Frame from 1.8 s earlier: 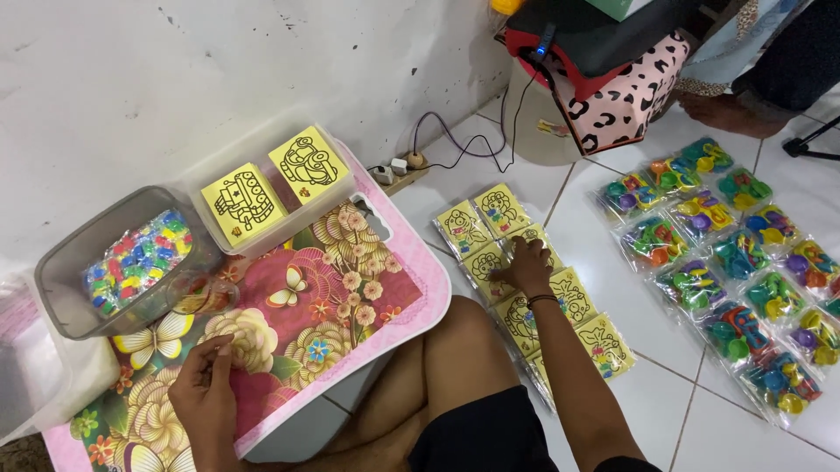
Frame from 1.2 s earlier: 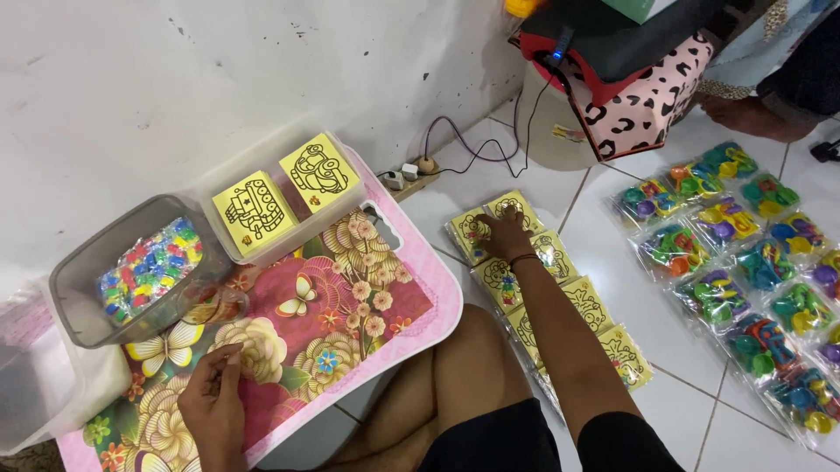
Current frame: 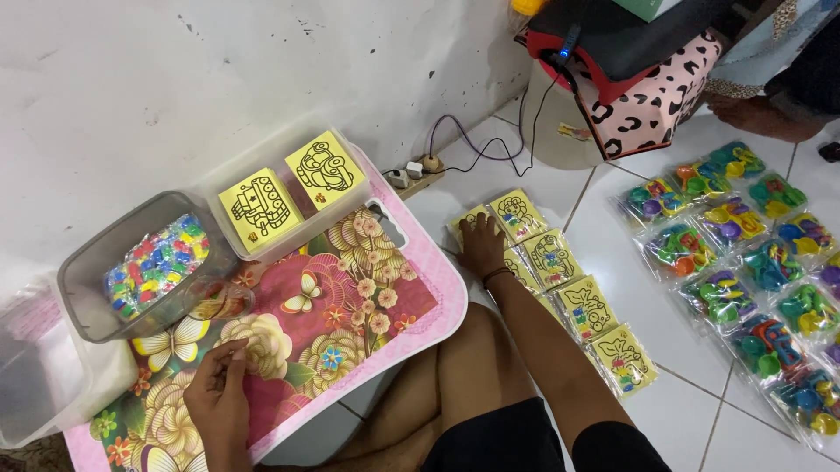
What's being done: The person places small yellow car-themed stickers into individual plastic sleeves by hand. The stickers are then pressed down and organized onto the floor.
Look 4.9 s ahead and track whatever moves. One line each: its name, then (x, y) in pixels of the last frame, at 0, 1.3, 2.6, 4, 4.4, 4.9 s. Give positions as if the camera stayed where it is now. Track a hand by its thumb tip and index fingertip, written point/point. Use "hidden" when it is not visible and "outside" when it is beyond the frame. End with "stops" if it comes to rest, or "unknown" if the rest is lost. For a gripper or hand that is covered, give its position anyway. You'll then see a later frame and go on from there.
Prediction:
right hand: (463, 251)/(465, 223) (512, 234)/(504, 217) (476, 247)/(462, 221) (516, 202)/(509, 184) (428, 229)/(421, 223) (314, 308)/(313, 306)

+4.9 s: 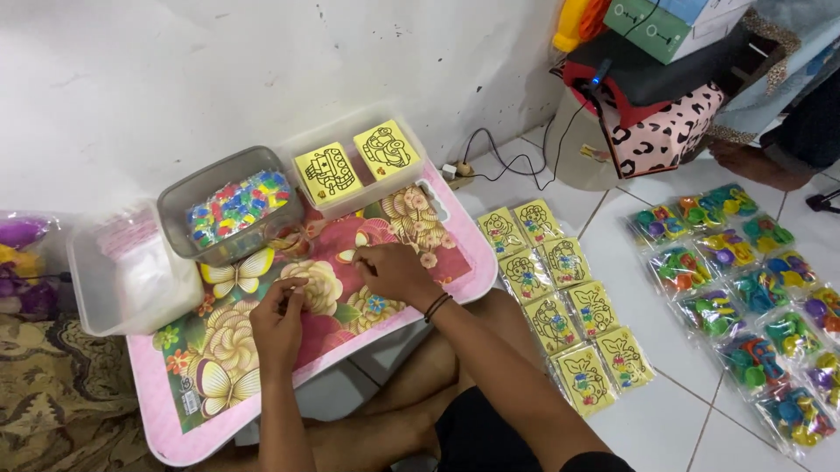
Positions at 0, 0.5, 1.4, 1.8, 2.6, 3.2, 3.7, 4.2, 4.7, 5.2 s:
clear plastic sleeve: hidden hidden hidden hidden (93, 183) (346, 276) (331, 261) (341, 271) (336, 267) (332, 266)
left hand: (299, 292)/(308, 285) (296, 291)/(306, 283) (113, 256)/(107, 243) (167, 277)/(166, 278) (113, 236)/(111, 219) (335, 313)/(345, 300) (304, 285)/(274, 260) (314, 288)/(312, 305) (309, 285)/(313, 299) (308, 286)/(312, 306)
right hand: (362, 267)/(360, 266) (370, 259)/(379, 270) (370, 253)/(384, 269) (371, 246)/(386, 265) (371, 252)/(384, 270) (360, 266)/(357, 261) (373, 237)/(372, 238) (371, 238)/(371, 240) (370, 249)/(359, 267) (370, 257)/(348, 262)

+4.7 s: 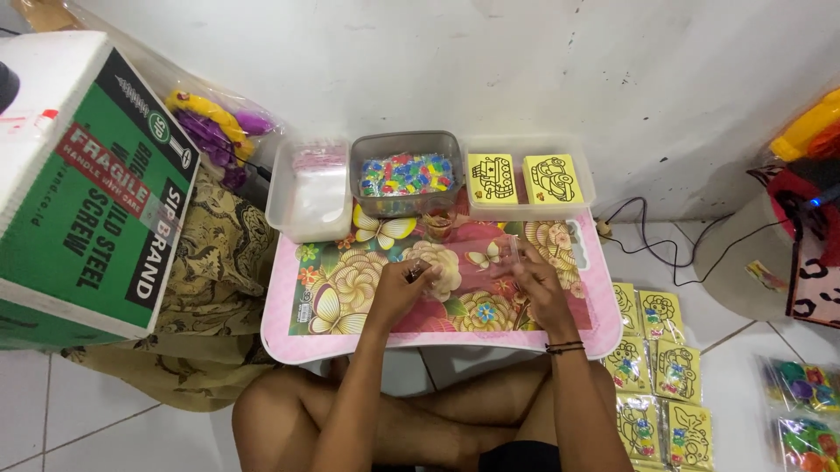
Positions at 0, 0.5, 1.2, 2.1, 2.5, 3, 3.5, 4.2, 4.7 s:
clear plastic sleeve: (472, 266) (470, 264) (457, 256) (452, 245) (441, 243) (448, 246) (442, 246) (451, 248) (457, 252)
yellow car sticker card: (553, 180) (553, 180) (553, 180) (554, 170) (559, 177) (532, 237) (518, 231) (520, 237) (520, 243)
left hand: (441, 270)/(436, 284) (440, 271)/(434, 290) (435, 266)/(435, 283) (409, 255)/(420, 269) (412, 256)/(422, 267) (417, 255)/(423, 268) (415, 250)/(420, 264) (425, 256)/(428, 271) (427, 259)/(430, 271)
right hand: (515, 266)/(493, 276) (512, 273)/(487, 267) (556, 216)/(555, 224) (532, 187)/(538, 185) (576, 165)/(565, 157) (537, 249)/(541, 223) (526, 246)/(544, 220) (539, 242)/(557, 219) (540, 242)/(554, 217)

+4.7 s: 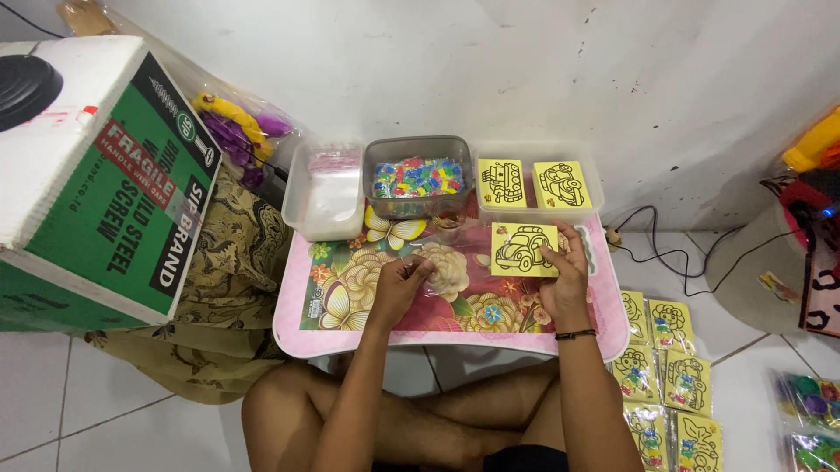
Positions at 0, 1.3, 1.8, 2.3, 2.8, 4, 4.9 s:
clear plastic sleeve: (462, 257) (472, 262) (472, 262) (472, 263) (471, 266) (464, 272) (460, 282)
yellow car sticker card: (525, 249) (479, 259) (469, 260) (465, 262) (458, 269) (447, 274) (443, 278)
left hand: (432, 263)/(434, 274) (431, 257)/(435, 285) (436, 270)/(436, 269) (439, 274)/(435, 280) (441, 277)/(433, 282) (438, 280)/(437, 265) (433, 275)/(433, 269)
right hand: (546, 249)/(560, 224) (512, 256)/(516, 242) (506, 258)/(508, 246) (500, 264)/(503, 243) (498, 268)/(497, 250) (492, 276)/(485, 261) (488, 224)/(472, 213)

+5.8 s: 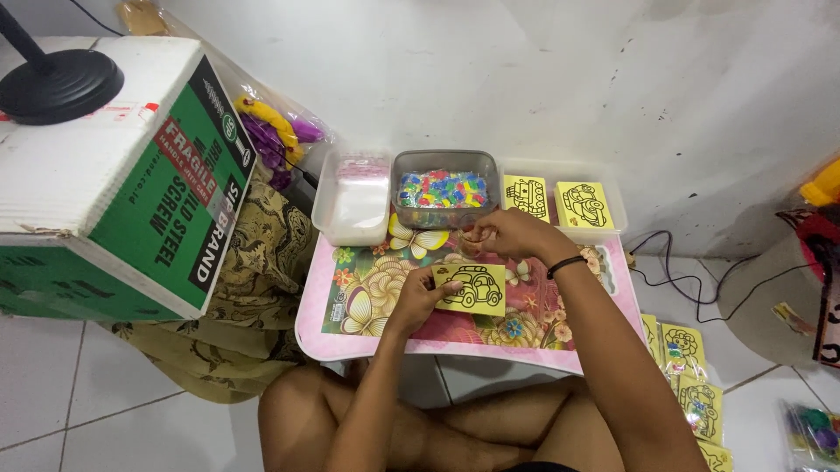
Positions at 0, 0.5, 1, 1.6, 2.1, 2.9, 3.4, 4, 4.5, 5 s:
clear plastic sleeve: (484, 291) (485, 290) (484, 290) (472, 267) (474, 265) (478, 267) stops
yellow car sticker card: (470, 288) (469, 287) (468, 288) (456, 271) (457, 269) (461, 272) stops
thin wooden stick: hidden hidden (487, 225) (548, 255) (539, 262) (531, 262) (543, 259) (537, 264) (539, 260) (532, 265)
left hand: (460, 286)/(461, 281) (461, 286)/(460, 280) (461, 287)/(460, 281) (447, 271)/(446, 267) (445, 271)/(444, 266) (449, 274)/(449, 269) (449, 275)/(449, 271) (451, 274)/(449, 271) stops
right hand: (484, 246)/(481, 244) (483, 239)/(478, 242) (494, 215)/(493, 209) (552, 255)/(554, 259) (542, 274)/(543, 269) (537, 271)/(537, 265) (551, 263)/(549, 260) (542, 270)/(544, 270) (549, 266)/(539, 259) (541, 274)/(540, 264)

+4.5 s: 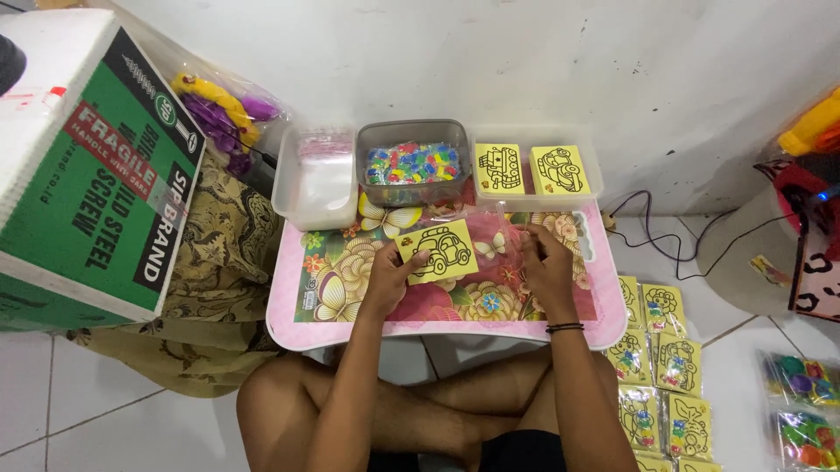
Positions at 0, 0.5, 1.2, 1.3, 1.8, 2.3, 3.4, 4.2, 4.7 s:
thin wooden stick: (514, 231) (507, 237) (500, 248) (498, 251) hidden hidden hidden hidden hidden
left hand: (427, 252)/(426, 250) (430, 253)/(430, 251) (429, 251)/(428, 248) (431, 254)/(429, 250) (431, 256)/(431, 253) (437, 269)/(429, 251) (435, 260)/(425, 249) stops
right hand: (524, 237)/(514, 230) (518, 245)/(516, 234) (517, 255)/(517, 248) (511, 256)/(512, 248) (479, 266)/(481, 253) (475, 280)/(473, 261) (477, 269)/(473, 257) (473, 273)/(464, 263) (473, 275)/(460, 264)

